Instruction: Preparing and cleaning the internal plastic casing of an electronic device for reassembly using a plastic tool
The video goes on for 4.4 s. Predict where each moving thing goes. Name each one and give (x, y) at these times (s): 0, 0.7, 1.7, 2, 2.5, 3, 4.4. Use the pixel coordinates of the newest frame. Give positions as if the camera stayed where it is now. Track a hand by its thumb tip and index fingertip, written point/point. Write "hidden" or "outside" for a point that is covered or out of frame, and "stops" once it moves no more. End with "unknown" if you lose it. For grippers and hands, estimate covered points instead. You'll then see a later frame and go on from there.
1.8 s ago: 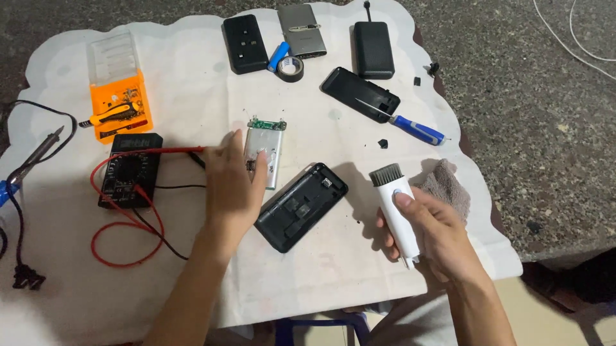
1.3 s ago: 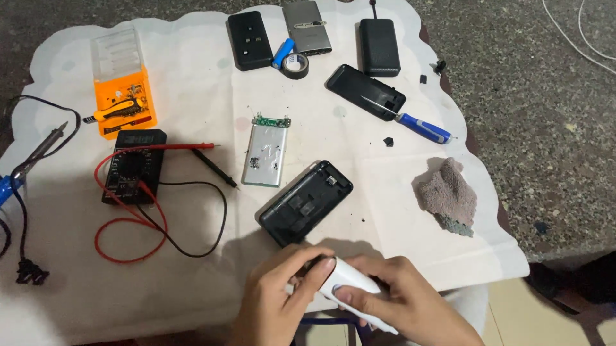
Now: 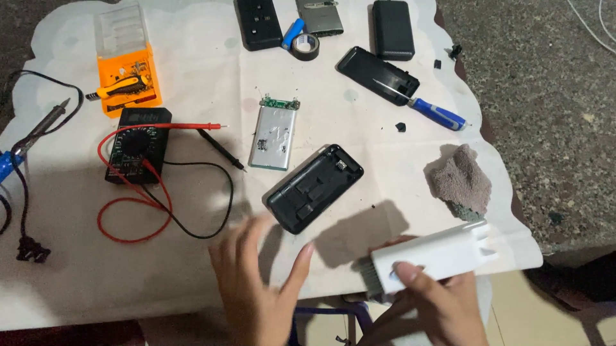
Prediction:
white cleaning brush: (426, 259) (439, 186) (404, 192) (399, 196) (384, 215) (355, 232) (385, 208)
black plastic power bank casing: (314, 188) (323, 211) (330, 216) (323, 218) (324, 218) (333, 204) (326, 223)
left hand: (308, 246)/(267, 217) (339, 247)/(288, 202) (351, 244)/(316, 209) (339, 251)/(303, 216) (332, 257)/(299, 220) (328, 254)/(295, 219) (333, 256)/(295, 231)
right hand: (398, 270)/(399, 246) (405, 183)/(411, 177) (368, 202)/(374, 192) (357, 211)/(365, 195) (343, 227)/(357, 195) (317, 233)/(328, 214) (342, 203)/(371, 195)

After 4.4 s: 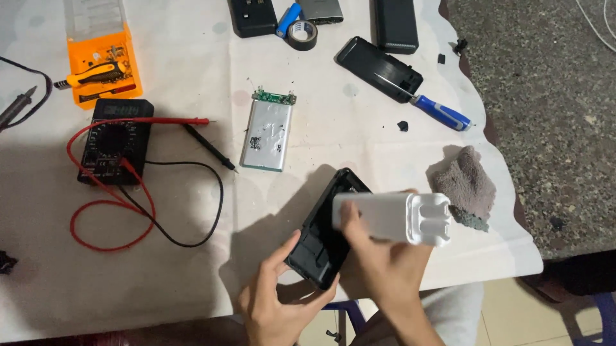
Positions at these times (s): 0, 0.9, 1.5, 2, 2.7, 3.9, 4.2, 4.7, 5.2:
white cleaning brush: (390, 217) (444, 209) (438, 209) (411, 234) (435, 217) (394, 268) (393, 261) stops
right hand: (344, 211)/(375, 202) (404, 198)/(411, 207) (403, 196)/(414, 200) (370, 218)/(394, 215) (389, 204)/(399, 207) (358, 259)/(378, 250) (355, 248)/(375, 234) stops

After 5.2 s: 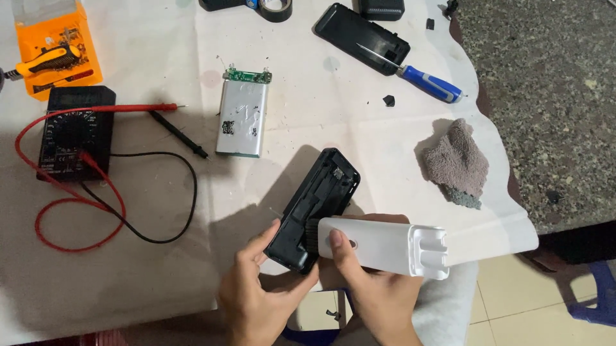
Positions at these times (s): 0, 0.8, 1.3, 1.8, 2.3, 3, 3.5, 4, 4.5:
white cleaning brush: (378, 246) (377, 247) (378, 248) (433, 200) (397, 206) (403, 160) (331, 248) (369, 217) (427, 234)
black plastic power bank casing: (312, 210) (312, 211) (313, 211) (312, 214) (309, 212) (314, 212) (316, 198) (307, 212) (311, 209)
left hand: (315, 256)/(270, 227) (315, 255)/(270, 227) (314, 254)/(271, 227) (315, 247)/(273, 228) (319, 249)/(271, 231) (322, 253)/(272, 229) (300, 249)/(272, 229) (322, 259)/(272, 226) (323, 261)/(268, 223)
right hand: (337, 236)/(362, 222) (336, 239)/(362, 221) (337, 238)/(363, 223) (389, 182)/(414, 174) (357, 198)/(375, 189) (348, 156)/(365, 147) (281, 245)/(303, 227) (323, 221)/(343, 200) (437, 219)/(405, 207)

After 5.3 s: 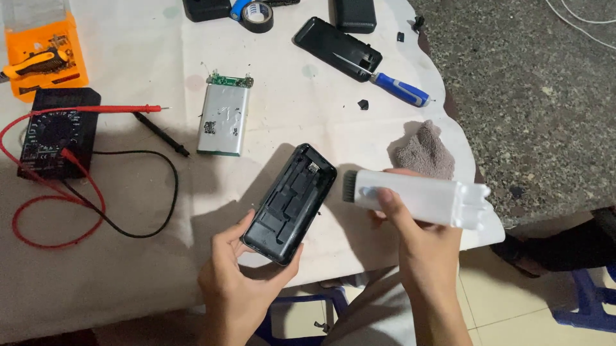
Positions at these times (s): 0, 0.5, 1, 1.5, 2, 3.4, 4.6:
white cleaning brush: (416, 197) (387, 181) (366, 187) (340, 236) (323, 228) (365, 201) (300, 223)
black plastic power bank casing: (289, 204) (288, 206) (281, 207) (282, 205) (284, 203) (282, 194) (284, 186)
left hand: (299, 253)/(249, 216) (298, 249)/(246, 221) (292, 246)/(246, 226) (285, 256)/(247, 226) (282, 252)/(247, 216) (277, 237)/(247, 214) (274, 248)/(232, 196)
right hand: (385, 192)/(394, 176) (353, 177)/(368, 175) (327, 182)/(356, 175) (301, 236)/(324, 234) (287, 246)/(294, 232) (325, 198)/(329, 207) (259, 231)/(266, 201)

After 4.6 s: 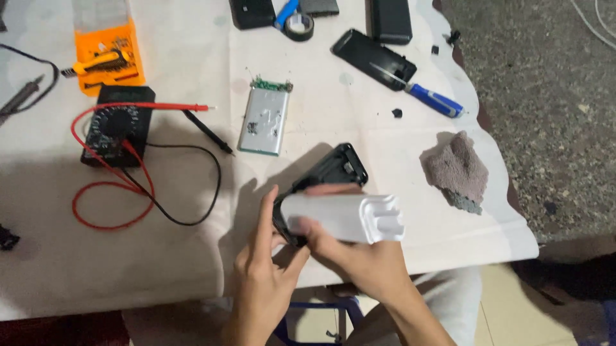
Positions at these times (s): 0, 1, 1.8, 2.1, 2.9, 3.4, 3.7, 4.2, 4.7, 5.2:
white cleaning brush: (341, 218) (399, 225) (402, 170) (378, 162) (344, 225) (428, 195) (416, 190) (400, 200) (372, 220) (354, 236)
black plastic power bank casing: (321, 185) (323, 195) (315, 195) (308, 199) (319, 196) (320, 198) (321, 199) (319, 197) (315, 201) (314, 199)
left hand: (307, 243)/(273, 191) (315, 243)/(274, 190) (310, 239)/(280, 196) stops
right hand: (303, 223)/(308, 196) (365, 223)/(369, 212) (367, 155)/(388, 152) (343, 167)/(352, 167) (309, 233)/(309, 222) (390, 194)/(402, 184) (378, 192)/(392, 168) (364, 203)/(376, 179) (339, 223)/(346, 192) (320, 241)/(329, 217)

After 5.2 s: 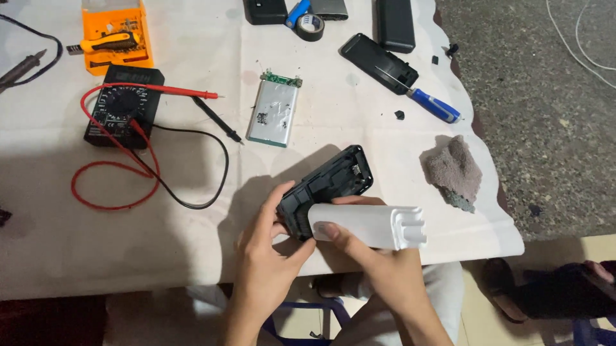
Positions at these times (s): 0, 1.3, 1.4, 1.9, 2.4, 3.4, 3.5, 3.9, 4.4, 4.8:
white cleaning brush: (364, 226) (356, 205) (343, 221) (432, 230) (414, 233) (404, 197) (403, 194) (358, 223) (380, 195) (404, 186)
black plastic power bank casing: (324, 190) (322, 174) (326, 179) (323, 194) (329, 199) (325, 195) (324, 193) (328, 184) (321, 191) (325, 192)
left hand: (313, 241)/(292, 185) (309, 237)/(290, 184) (309, 240)/(289, 185) (311, 218)/(279, 195) (298, 205)/(305, 213) (294, 206)/(301, 225) (292, 205)/(298, 228) (289, 203)/(295, 227) (292, 202)/(296, 232) (295, 203)/(295, 230)
right hand: (331, 229)/(338, 208) (314, 218)/(324, 186) (308, 228)/(318, 192) (407, 216)/(406, 203) (381, 222)/(392, 207) (364, 205)/(375, 180) (362, 196)/(376, 177) (322, 222)/(330, 198) (347, 199)/(362, 172) (362, 187)/(379, 166)

